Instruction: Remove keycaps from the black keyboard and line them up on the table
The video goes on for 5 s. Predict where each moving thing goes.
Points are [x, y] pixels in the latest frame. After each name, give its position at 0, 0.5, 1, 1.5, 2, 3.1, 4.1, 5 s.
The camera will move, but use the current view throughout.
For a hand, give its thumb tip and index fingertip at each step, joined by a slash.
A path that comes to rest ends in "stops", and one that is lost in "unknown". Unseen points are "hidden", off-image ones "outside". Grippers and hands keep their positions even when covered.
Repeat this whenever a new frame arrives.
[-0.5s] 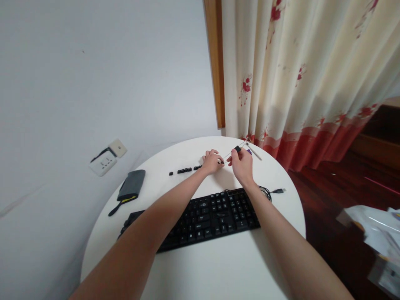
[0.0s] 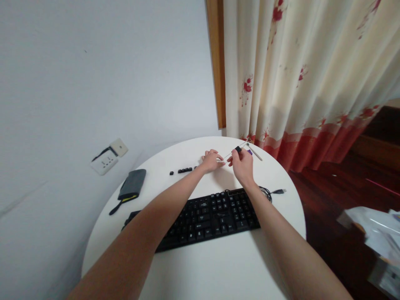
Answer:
wire keycap puller with black handle: [238, 150] [238, 150] [237, 149] [237, 149] [235, 152] [200, 185] [203, 177] [204, 172]
left hand: [226, 164]/[224, 161] [224, 165]/[223, 163] [224, 165]/[223, 163] [222, 162]/[219, 158] [216, 243]/[219, 193] [202, 199]/[203, 199] [200, 193]/[202, 190] [199, 193]/[204, 189]
right hand: [234, 150]/[233, 156] [234, 150]/[232, 156] [233, 150]/[232, 156] [233, 150]/[232, 156] [230, 153]/[229, 158] [199, 189]/[203, 194] [200, 180]/[203, 185] [200, 176]/[202, 181]

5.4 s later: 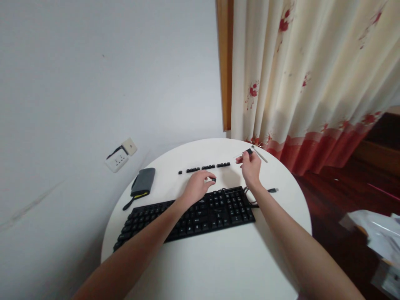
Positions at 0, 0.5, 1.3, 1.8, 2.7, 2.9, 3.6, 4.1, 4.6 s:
wire keycap puller with black handle: [249, 152] [260, 148] [261, 148] [260, 147] [259, 147] [259, 147] [227, 163] [215, 178] [215, 181]
black keycap: [214, 179] [237, 165] [233, 162] stops
left hand: [214, 181]/[216, 179] [237, 168]/[238, 166] [235, 164]/[232, 159] [230, 165]/[229, 163] [236, 164]/[234, 162] [235, 164]/[234, 162] [215, 158]/[217, 157] [215, 195]/[217, 193] [215, 195]/[216, 194]
right hand: [245, 151]/[243, 156] [257, 147]/[253, 151] [258, 147]/[254, 151] [257, 147]/[254, 151] [256, 147]/[252, 151] [256, 147]/[252, 151] [225, 166]/[225, 170] [214, 182]/[216, 187] [214, 185]/[217, 190]

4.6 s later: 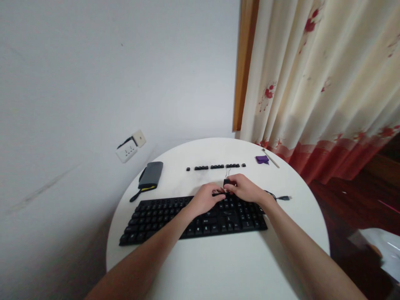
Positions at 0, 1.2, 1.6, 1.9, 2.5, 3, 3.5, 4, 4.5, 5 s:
wire keycap puller with black handle: [226, 182] [228, 171] [228, 170] [255, 157] [281, 152] [280, 151] [279, 151] [267, 152] [232, 175] [230, 180]
black keycap: hidden [222, 185] [225, 186] [223, 177] [251, 166] [248, 163] stops
left hand: [225, 196]/[226, 195] [222, 189]/[224, 182] [224, 189]/[228, 185] [225, 179]/[226, 177] [252, 169]/[251, 168] [249, 166]/[247, 164] [248, 166]/[246, 164] [234, 160]/[234, 156] [228, 195]/[230, 193] [229, 195]/[231, 194]
right hand: [226, 186]/[228, 191] [225, 175]/[226, 179] [226, 173]/[227, 179] [251, 157]/[248, 162] [278, 150]/[272, 154] [278, 150]/[272, 154] [276, 150]/[270, 154] [263, 151]/[260, 156] [230, 180]/[232, 185] [229, 185]/[231, 190]

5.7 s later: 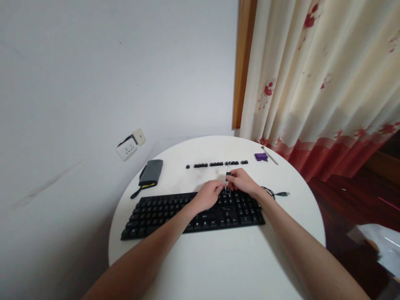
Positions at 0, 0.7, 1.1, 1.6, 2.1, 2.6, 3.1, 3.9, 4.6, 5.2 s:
wire keycap puller with black handle: [228, 174] [232, 172] [229, 180] [229, 175] [228, 168] [229, 166] [266, 150] [283, 148] [281, 148] [280, 147]
black keycap: hidden hidden hidden hidden [224, 181] [226, 181] [230, 177] [249, 159] stops
left hand: [223, 186]/[228, 192] [222, 186]/[228, 187] [225, 188]/[229, 190] [230, 190]/[230, 191] [225, 184]/[227, 178] [227, 184]/[229, 181] [232, 180]/[231, 178] [252, 163]/[250, 161] [250, 163]/[249, 161] [250, 162]/[247, 157]
right hand: [226, 178]/[228, 184] [228, 174]/[231, 179] [229, 186]/[233, 190] [229, 181]/[232, 184] [225, 171]/[227, 175] [226, 170]/[227, 174] [261, 150]/[257, 154] [280, 146]/[274, 149] [277, 146]/[271, 149] [276, 145]/[271, 149]

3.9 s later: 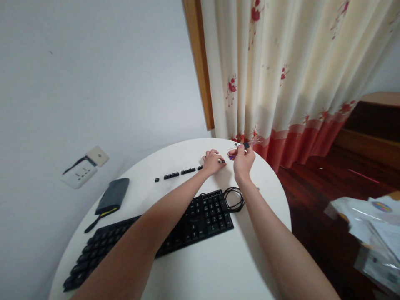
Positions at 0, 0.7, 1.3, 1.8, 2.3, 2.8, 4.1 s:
wire keycap puller with black handle: [246, 146] [244, 146] [242, 146] [239, 146] [245, 149] [232, 160] [224, 153]
black keyboard: [161, 228] [161, 228] [161, 228] [161, 228] [167, 230] [165, 231] [191, 228]
left hand: [226, 163]/[224, 162] [224, 164]/[222, 162] [223, 163]/[220, 159] [124, 198]/[127, 195] [102, 232]/[108, 227] [89, 234]/[104, 228] [129, 229]/[136, 222]
right hand: [242, 145]/[238, 148] [240, 145]/[236, 149] [238, 144]/[235, 148] [234, 145]/[231, 150] [240, 146]/[237, 151] [228, 162]/[227, 163] [220, 154]/[218, 158]

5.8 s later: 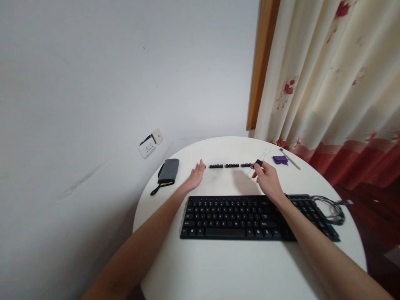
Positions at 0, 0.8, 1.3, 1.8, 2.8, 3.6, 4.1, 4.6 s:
wire keycap puller with black handle: [259, 163] [258, 163] [258, 163] [258, 163] [244, 171] [205, 196] [205, 196] [228, 178]
left hand: [203, 164]/[203, 160] [198, 161]/[200, 161] [199, 163]/[201, 161] [202, 164]/[203, 162] [198, 211]/[200, 204] [201, 205]/[204, 202] [200, 216]/[204, 206] [220, 191]/[221, 185]
right hand: [255, 163]/[251, 168] [254, 164]/[251, 169] [254, 164]/[251, 168] [254, 164]/[251, 168] [240, 172]/[241, 180] [203, 200]/[206, 208] [204, 200]/[204, 208] [224, 179]/[222, 184]

